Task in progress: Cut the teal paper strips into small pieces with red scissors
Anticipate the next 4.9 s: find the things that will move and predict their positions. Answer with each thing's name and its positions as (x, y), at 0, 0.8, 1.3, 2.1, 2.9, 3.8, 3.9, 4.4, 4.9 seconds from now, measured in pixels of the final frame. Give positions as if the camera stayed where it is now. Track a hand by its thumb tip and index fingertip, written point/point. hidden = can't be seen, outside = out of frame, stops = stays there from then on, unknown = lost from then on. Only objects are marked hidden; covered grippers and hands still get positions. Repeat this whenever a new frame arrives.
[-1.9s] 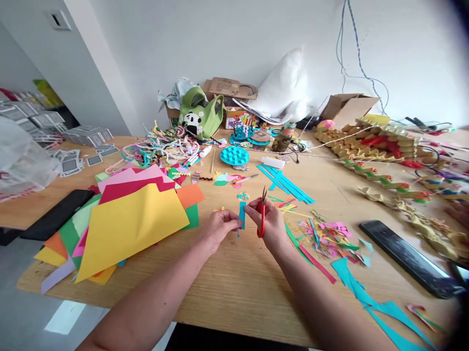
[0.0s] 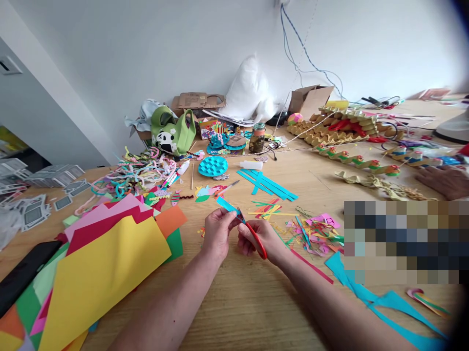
right hand: (237, 227)/(241, 240) (236, 228)/(242, 241) (236, 229)/(242, 242) (234, 229)/(243, 241) (238, 231)/(246, 242) (238, 232)/(247, 242) (237, 232)/(247, 243) (238, 233)/(249, 244) (238, 235)/(250, 245)

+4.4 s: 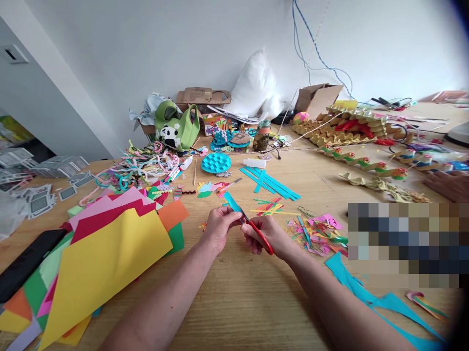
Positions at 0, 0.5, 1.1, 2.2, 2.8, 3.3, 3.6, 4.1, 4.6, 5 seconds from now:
short teal paper strip: (232, 202) (233, 202) (237, 201) (241, 201) (244, 201) (245, 202) (249, 203) (252, 207) (253, 213) (255, 213)

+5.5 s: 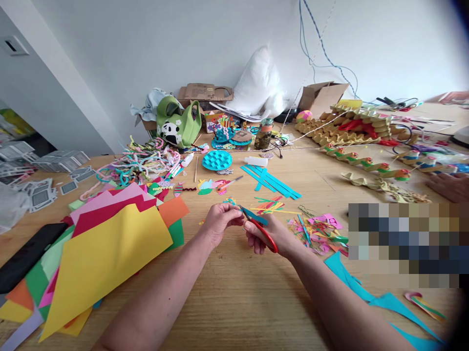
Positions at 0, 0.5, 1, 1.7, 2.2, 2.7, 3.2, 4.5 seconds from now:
short teal paper strip: (254, 216) (254, 217) (248, 209) (245, 215) (247, 216) (248, 216) (246, 211) (247, 211)
right hand: (241, 228)/(250, 238) (241, 226)/(250, 239) (245, 231)/(250, 243) (248, 233)/(257, 245) (248, 232)/(256, 245) (246, 230)/(255, 243) (245, 226)/(252, 240) (244, 225)/(249, 237)

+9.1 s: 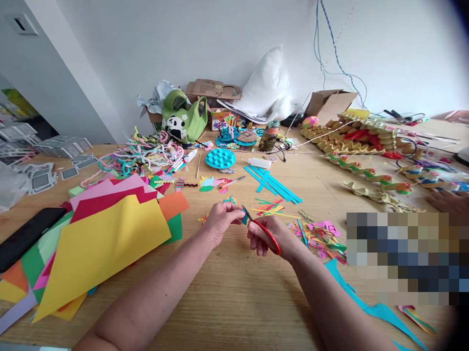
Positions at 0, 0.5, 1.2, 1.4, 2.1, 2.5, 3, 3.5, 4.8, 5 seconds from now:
red-handled scissors: (262, 228) (262, 228) (262, 229) (262, 229) (262, 229) (262, 229) (262, 230) (262, 229) (285, 212) (282, 211)
short teal paper strip: (244, 219) (244, 219) (243, 219) (242, 219) hidden hidden hidden (242, 216) (245, 213) (246, 210)
right hand: (245, 227)/(246, 238) (244, 227)/(248, 239) (244, 228)/(249, 238) (244, 228)/(250, 239) (244, 229)/(251, 239) (243, 231)/(252, 241) (242, 232)/(252, 241) (243, 230)/(254, 239) (271, 197)/(270, 212) (269, 198)/(268, 212)

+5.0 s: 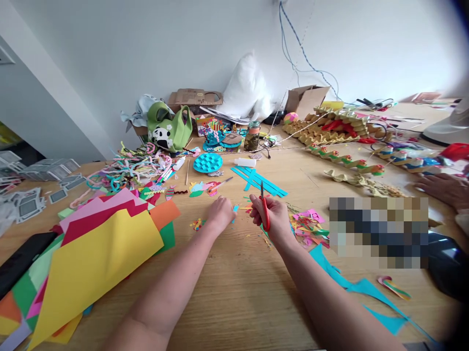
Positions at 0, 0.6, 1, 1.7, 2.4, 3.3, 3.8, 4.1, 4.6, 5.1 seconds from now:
red-handled scissors: (264, 207) (254, 213) (254, 214) (256, 210) (244, 228) (248, 223) (250, 214) (250, 214) (241, 227) (240, 228)
short teal paper strip: (235, 210) (234, 213) (229, 211) (228, 225) (222, 223) (220, 207) (230, 217) (224, 208) (208, 205) (209, 206)
left hand: (233, 213)/(233, 214) (227, 216)/(232, 215) (219, 206)/(220, 200) (237, 221)/(233, 219) (228, 211)/(224, 211) (224, 211)/(223, 207) (230, 215)/(232, 214) (231, 214)/(235, 213) (220, 205)/(220, 208) (222, 206)/(222, 208)
right hand: (251, 196)/(253, 209) (239, 205)/(238, 216) (236, 216)/(240, 220) (240, 206)/(244, 215) (226, 225)/(235, 236) (232, 218)/(238, 235) (233, 216)/(237, 225) (232, 213)/(237, 223) (225, 225)/(232, 238) (222, 229)/(232, 241)

